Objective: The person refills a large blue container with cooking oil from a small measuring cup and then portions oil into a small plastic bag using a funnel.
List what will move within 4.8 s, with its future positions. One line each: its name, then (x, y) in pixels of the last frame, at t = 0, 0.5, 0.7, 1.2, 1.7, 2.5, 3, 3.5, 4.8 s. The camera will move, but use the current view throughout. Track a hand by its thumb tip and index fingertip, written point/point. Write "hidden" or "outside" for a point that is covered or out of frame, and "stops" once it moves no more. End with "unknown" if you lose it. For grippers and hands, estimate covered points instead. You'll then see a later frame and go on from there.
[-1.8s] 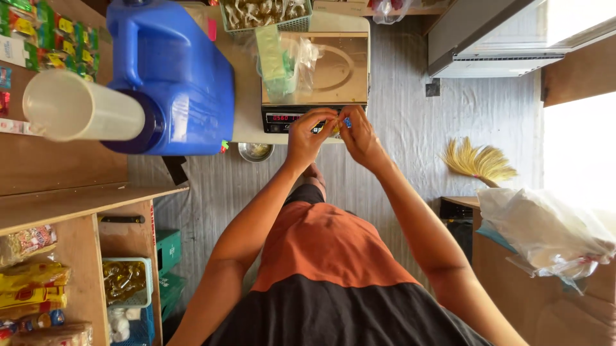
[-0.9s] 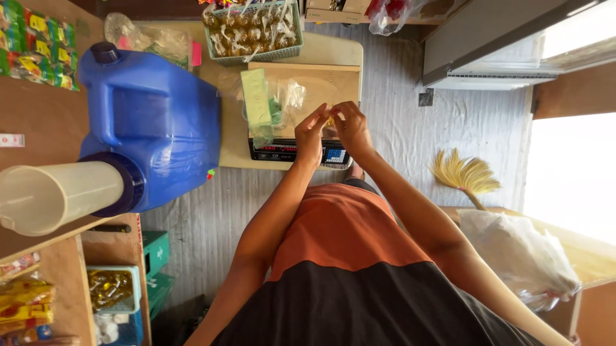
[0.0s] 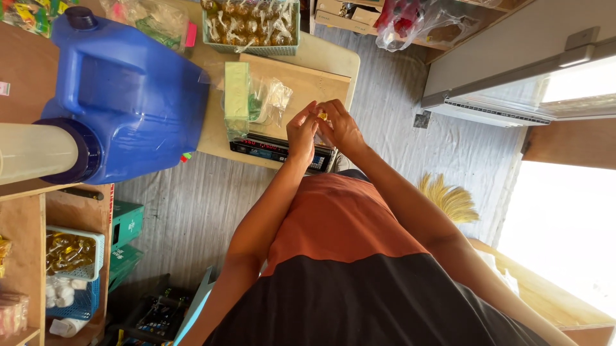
left hand: (315, 111)/(316, 102) (321, 115)/(322, 108) (322, 115)/(323, 107) (320, 112)/(322, 106) (327, 118)/(327, 113) (326, 117)/(327, 112) (319, 113)/(325, 111) (317, 113)/(327, 113) (331, 115)/(332, 110)
right hand: (318, 120)/(319, 107) (322, 118)/(327, 112) (323, 118)/(328, 112) (322, 118)/(324, 118) (331, 116)/(328, 126) (326, 117)/(325, 120) (323, 115)/(326, 116) (325, 120)/(325, 114) (327, 116)/(334, 117)

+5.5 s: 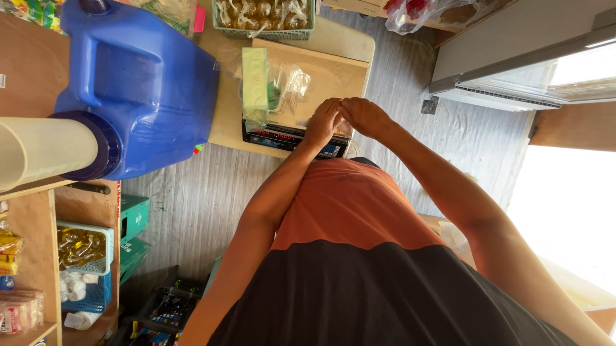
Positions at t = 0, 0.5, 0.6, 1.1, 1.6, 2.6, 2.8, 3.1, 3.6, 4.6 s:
small plastic bag of yellow oil: (341, 121) (338, 123) (338, 123) (340, 124) (337, 117) (335, 113) (336, 113) (337, 112) (332, 95) (338, 100)
left hand: (343, 115)/(344, 105) (344, 116)/(342, 102) (345, 116)/(341, 102) (348, 118)/(345, 102) (345, 114)/(342, 96) (340, 109)/(344, 96) (341, 108)/(344, 105) (342, 108)/(345, 96) (348, 101)/(335, 75) (355, 100)/(355, 82)
right hand: (339, 111)/(343, 108) (338, 111)/(337, 119) (340, 110)/(337, 119) (341, 113)/(339, 121) (338, 108)/(334, 114) (337, 104)/(332, 111) (338, 105)/(333, 112) (338, 106)/(334, 112) (346, 81)/(337, 93) (368, 77)/(356, 91)

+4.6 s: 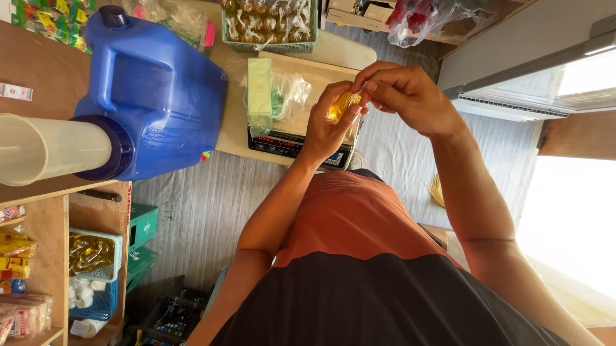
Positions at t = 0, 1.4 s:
small plastic bag of yellow oil: (342, 106) (334, 121)
left hand: (358, 106)/(358, 89) (353, 111)/(350, 101)
right hand: (370, 83)/(359, 97) (346, 110)/(340, 115)

